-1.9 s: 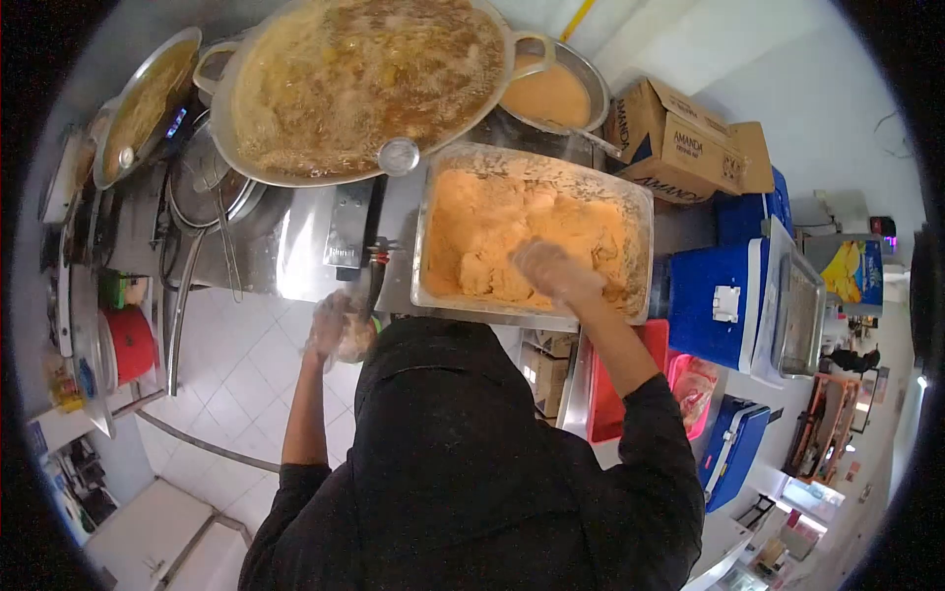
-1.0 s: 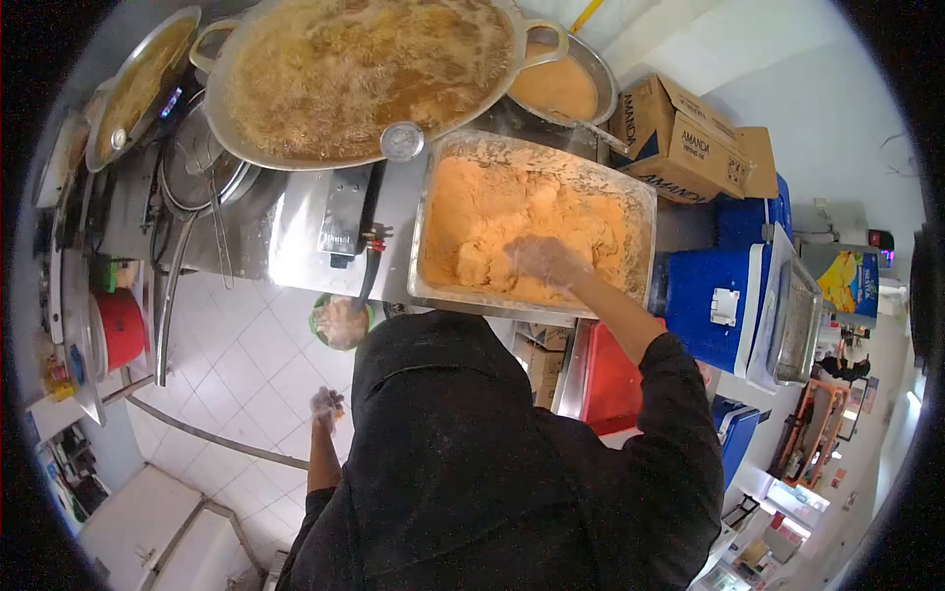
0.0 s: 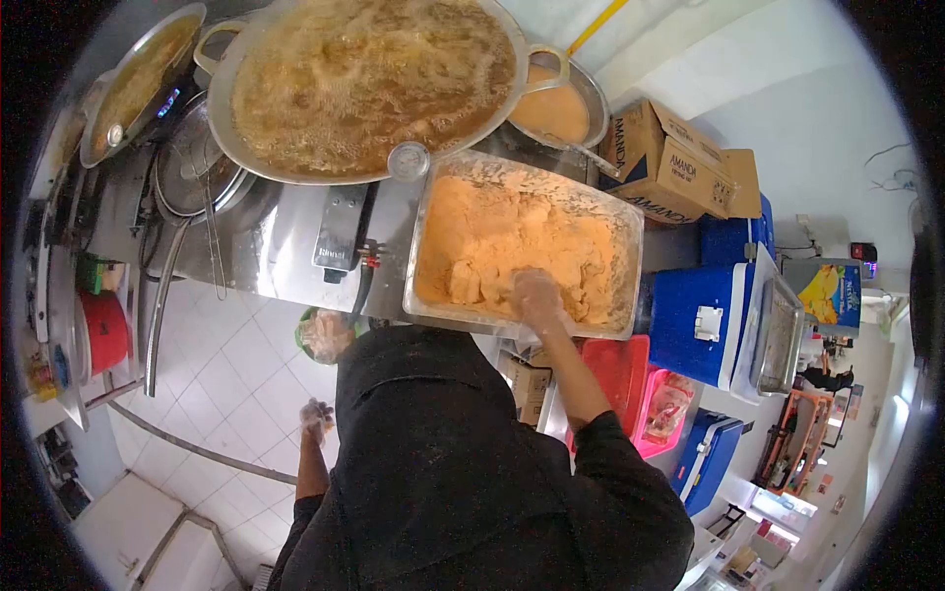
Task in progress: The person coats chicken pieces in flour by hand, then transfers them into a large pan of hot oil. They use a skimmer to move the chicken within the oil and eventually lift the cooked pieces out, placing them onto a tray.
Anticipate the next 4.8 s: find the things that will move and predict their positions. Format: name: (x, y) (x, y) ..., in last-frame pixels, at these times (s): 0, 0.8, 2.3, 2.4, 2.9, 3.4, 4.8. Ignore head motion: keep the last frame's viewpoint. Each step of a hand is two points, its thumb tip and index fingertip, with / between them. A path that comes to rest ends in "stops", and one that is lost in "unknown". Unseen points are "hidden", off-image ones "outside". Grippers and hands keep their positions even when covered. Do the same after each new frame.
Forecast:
flour-coated chicken piece: (517, 291) (515, 292) (456, 60) (404, 30) (369, 14) hidden hidden
left hand: (311, 397)/(323, 405) (314, 394)/(325, 403) (316, 394)/(325, 400) (314, 399)/(326, 404) (328, 435)/(337, 437) (307, 371)/(319, 379) (316, 377)/(325, 385)
right hand: (509, 291)/(523, 279) (517, 300)/(522, 279) (459, 52)/(455, 28) (406, 24)/(401, 3) outside (607, 218)/(609, 210) (568, 222)/(574, 211)

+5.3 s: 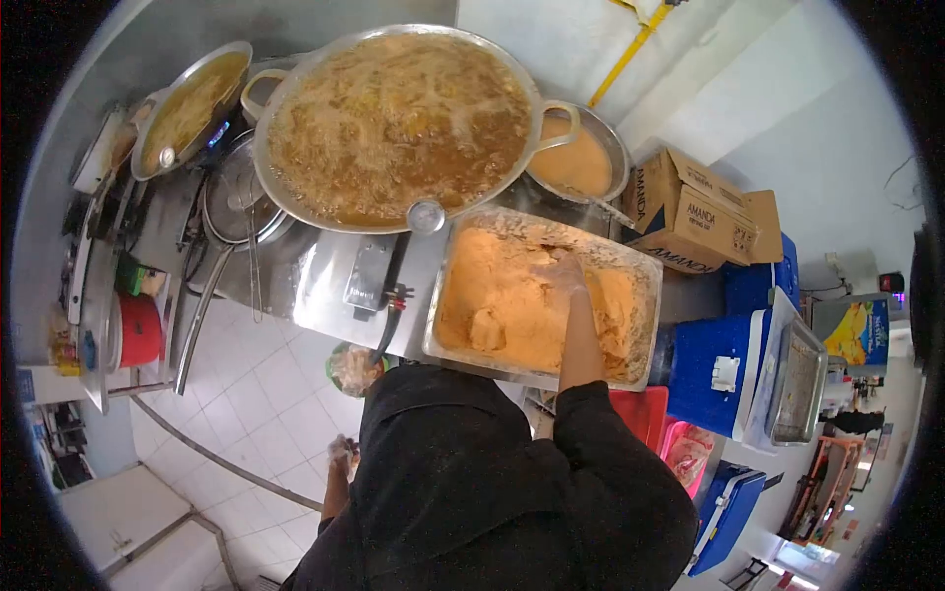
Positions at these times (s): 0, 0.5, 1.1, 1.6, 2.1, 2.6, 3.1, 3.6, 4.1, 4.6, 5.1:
flour-coated chicken piece: (546, 276) (554, 286) (585, 236) (490, 124) hidden hidden hidden hidden hidden hidden hidden
flour-coated chicken piece: hidden hidden hidden hidden (584, 352) (584, 352) (584, 352) (580, 348) (614, 350) (607, 353) (605, 272)
left hand: (342, 434)/(349, 443) (330, 415)/(335, 420) (350, 447)/(354, 452) (318, 409)/(331, 415) (362, 461)/(359, 465) (320, 394)/(329, 400) (354, 442)/(353, 449) (347, 420)/(355, 430) (339, 409)/(349, 420) (338, 410)/(345, 419) (347, 426)/(350, 433)
right hand: (533, 268)/(552, 256) (538, 265)/(552, 253) (584, 249)/(589, 235) (498, 121)/(509, 100) (614, 237)/(616, 236) (613, 315)/(615, 301) (601, 353)/(594, 320) (585, 358)/(591, 329) (613, 354)/(618, 333) (600, 367)/(603, 343) (608, 285)/(599, 257)

